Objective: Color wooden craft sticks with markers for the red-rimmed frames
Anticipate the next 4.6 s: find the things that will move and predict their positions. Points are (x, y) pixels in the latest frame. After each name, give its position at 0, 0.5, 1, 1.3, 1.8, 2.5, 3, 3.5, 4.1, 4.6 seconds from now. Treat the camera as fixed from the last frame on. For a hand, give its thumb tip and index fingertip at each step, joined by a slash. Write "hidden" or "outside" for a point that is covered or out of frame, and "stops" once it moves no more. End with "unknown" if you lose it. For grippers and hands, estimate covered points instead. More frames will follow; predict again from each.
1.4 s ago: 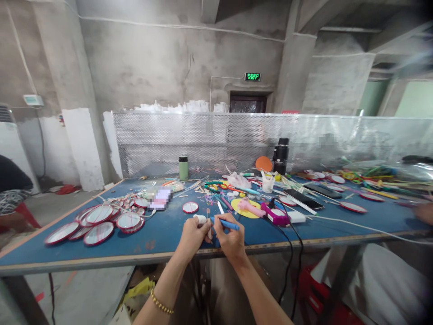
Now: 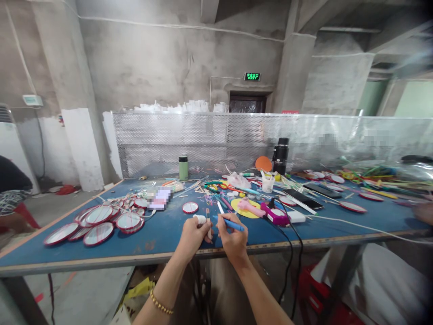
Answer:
blue marker: (231, 224) (258, 226) (218, 208) stops
white marker with pink end: (220, 208) (220, 208) (220, 208) (220, 208) (220, 208) (220, 208) (220, 208) (224, 205) (263, 208) (238, 220)
left hand: (214, 221)/(212, 233) (212, 219)/(212, 226) (208, 217)/(208, 220) (209, 219)/(209, 222) (212, 221)/(211, 224) (210, 222)/(210, 229) stops
right hand: (220, 217)/(218, 220) (241, 219)/(235, 214) (216, 208)/(212, 210) (221, 197)/(217, 198) (231, 193)/(230, 195) (229, 204)/(227, 201) (223, 200)/(221, 199) (216, 200)/(217, 196) (241, 210)/(237, 202) (219, 212)/(216, 215)

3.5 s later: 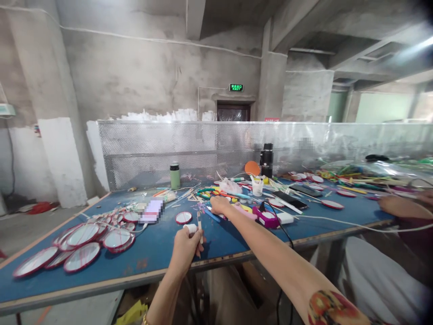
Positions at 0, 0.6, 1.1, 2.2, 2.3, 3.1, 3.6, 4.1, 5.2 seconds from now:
white marker with pink end: (216, 212) (241, 214) (224, 225) (217, 230) stops
right hand: (209, 207)/(210, 202) (233, 215)/(229, 208) (212, 220)/(210, 222) (210, 224)/(208, 228) stops

